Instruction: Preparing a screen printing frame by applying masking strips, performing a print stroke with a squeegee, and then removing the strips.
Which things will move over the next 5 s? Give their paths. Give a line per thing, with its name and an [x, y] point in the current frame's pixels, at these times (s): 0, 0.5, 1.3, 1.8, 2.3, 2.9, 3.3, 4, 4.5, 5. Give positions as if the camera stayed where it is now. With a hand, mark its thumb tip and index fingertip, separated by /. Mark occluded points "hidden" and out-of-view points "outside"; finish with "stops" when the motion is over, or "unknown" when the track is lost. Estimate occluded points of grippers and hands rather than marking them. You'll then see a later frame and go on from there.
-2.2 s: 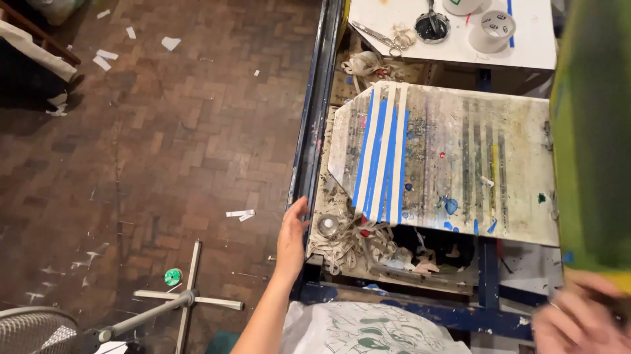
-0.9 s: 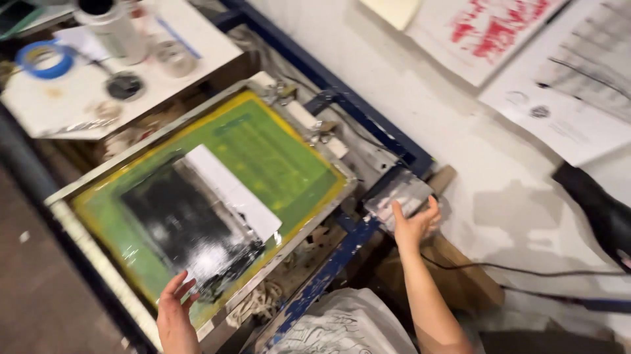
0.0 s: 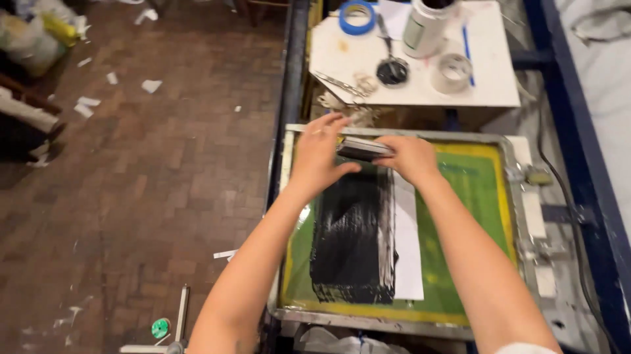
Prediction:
green mesh screen printing frame: [399, 231] [399, 231] [399, 231] [399, 231] [399, 231] [399, 231] [399, 231] [399, 231] [394, 208] [386, 214]
ink-stained squeegee: [365, 149] [350, 139] [355, 259] [355, 294] [356, 166] [354, 189] [352, 260] [353, 238] [347, 174] [347, 143]
left hand: [355, 173]/[344, 122] [345, 148]/[345, 146] [346, 263]/[345, 256] [345, 286]/[347, 281] [345, 164]/[346, 168] [344, 196]/[343, 193] [344, 260]/[342, 258] [351, 304]/[346, 278] [301, 322]/[318, 308] [291, 331]/[317, 316]
right hand: [374, 164]/[376, 144] [349, 159]/[361, 142] [359, 271]/[369, 254] [358, 297]/[369, 280] [358, 182]/[367, 163] [351, 206]/[367, 192] [354, 272]/[366, 257] [368, 245]/[386, 230] [371, 181]/[370, 169] [356, 144]/[386, 135]

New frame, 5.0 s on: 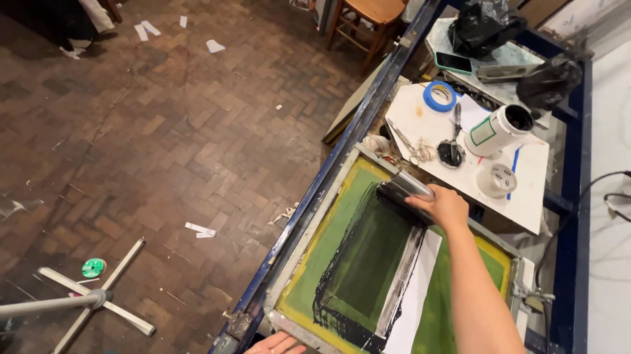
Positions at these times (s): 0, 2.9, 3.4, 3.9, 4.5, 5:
green mesh screen printing frame: [396, 270] [583, 325] stops

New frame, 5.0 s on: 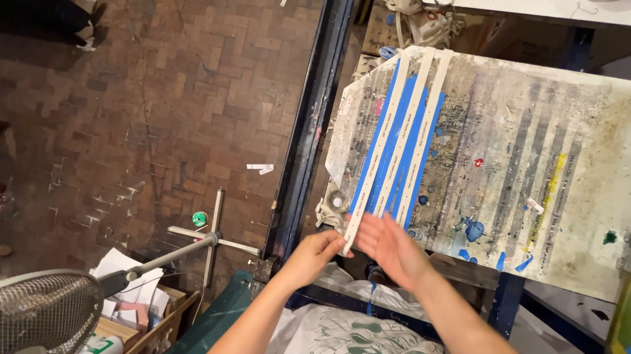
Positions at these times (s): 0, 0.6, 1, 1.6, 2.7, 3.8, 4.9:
cream fabric ribbon strip: [379, 148] [386, 143] [356, 165] [353, 165] [352, 166] [353, 167] [364, 152]
left hand: [346, 239]/[349, 250] [335, 243]/[328, 217] [343, 231]/[354, 229] [345, 236]/[349, 238] [342, 244]/[345, 248] [349, 245]/[350, 248] [380, 151]/[380, 148]
right hand: [384, 209]/[359, 213] [387, 144]/[377, 144] [359, 212]/[365, 201] [363, 204]/[369, 197] [360, 210]/[368, 204] stops

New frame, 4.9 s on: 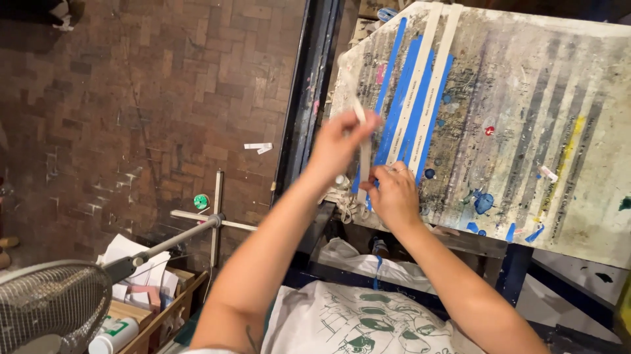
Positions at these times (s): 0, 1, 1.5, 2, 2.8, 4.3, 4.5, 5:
cream fabric ribbon strip: [363, 126] [359, 120] [367, 120] [397, 102] [393, 105] [386, 117] stops
left hand: [380, 124]/[380, 120] [351, 185]/[351, 178] [384, 139]/[383, 147] [423, 29]/outside [422, 29]/[409, 18] [391, 77]/[395, 39] [390, 76]/[400, 38] [391, 70]/[418, 18]
right hand: [360, 185]/[371, 183] [365, 190]/[369, 185] [362, 187]/[379, 173] [365, 189]/[368, 173] [362, 190]/[376, 141] [361, 206]/[363, 175] [356, 226]/[361, 190] [360, 230]/[362, 194]

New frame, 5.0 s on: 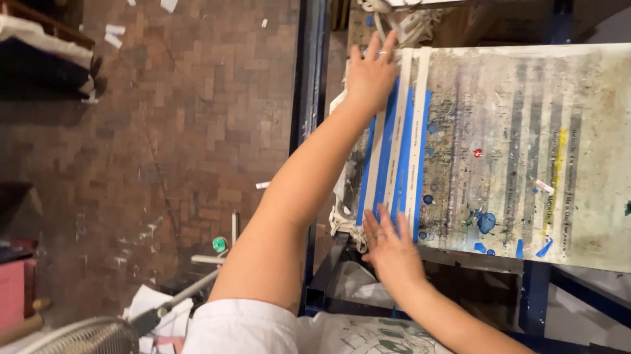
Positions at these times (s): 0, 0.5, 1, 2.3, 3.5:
cream fabric ribbon strip: [396, 143] [396, 143] [393, 147] [402, 158] [398, 156]
left hand: [376, 107]/[393, 61] [368, 261]/[368, 235] [366, 267]/[377, 258] [378, 265]/[396, 244] [375, 255]/[387, 247]
right hand: [368, 259]/[366, 224] [375, 279]/[390, 239] [388, 256]/[383, 261] [392, 199]/[390, 195] [380, 226]/[393, 227]

